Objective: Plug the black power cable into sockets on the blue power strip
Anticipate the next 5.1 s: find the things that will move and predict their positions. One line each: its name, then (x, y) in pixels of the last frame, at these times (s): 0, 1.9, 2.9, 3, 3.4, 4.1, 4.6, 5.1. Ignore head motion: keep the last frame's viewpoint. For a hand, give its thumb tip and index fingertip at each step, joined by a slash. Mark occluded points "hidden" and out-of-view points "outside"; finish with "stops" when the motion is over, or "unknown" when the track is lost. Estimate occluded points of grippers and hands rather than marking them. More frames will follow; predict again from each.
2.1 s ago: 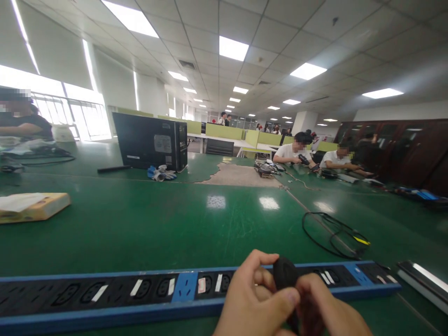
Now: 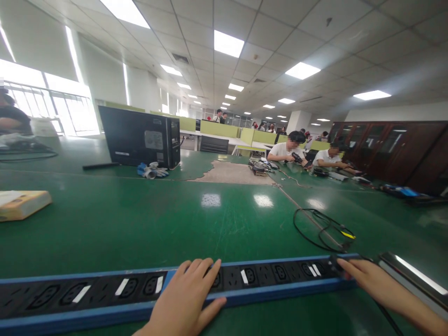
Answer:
black power cable with plug: (337, 264) (342, 260) (334, 263) (329, 265) (297, 268) (296, 271) (297, 267) (291, 259)
right hand: (337, 259)/(344, 281) (340, 260)/(338, 265) (333, 258)/(331, 267) (332, 259)/(330, 267) (301, 260)/(310, 280) (297, 265)/(303, 281) (299, 257)/(313, 282) (290, 253)/(304, 273)

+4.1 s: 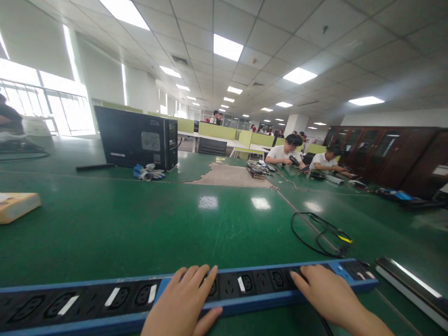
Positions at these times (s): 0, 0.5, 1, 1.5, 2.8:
black power cable with plug: (295, 276) (296, 272) (290, 264) (300, 253) (234, 284)
right hand: (295, 270)/(302, 287) (297, 263)/(312, 288) (289, 259)/(303, 280) (297, 248)/(308, 272) (236, 273)/(244, 298)

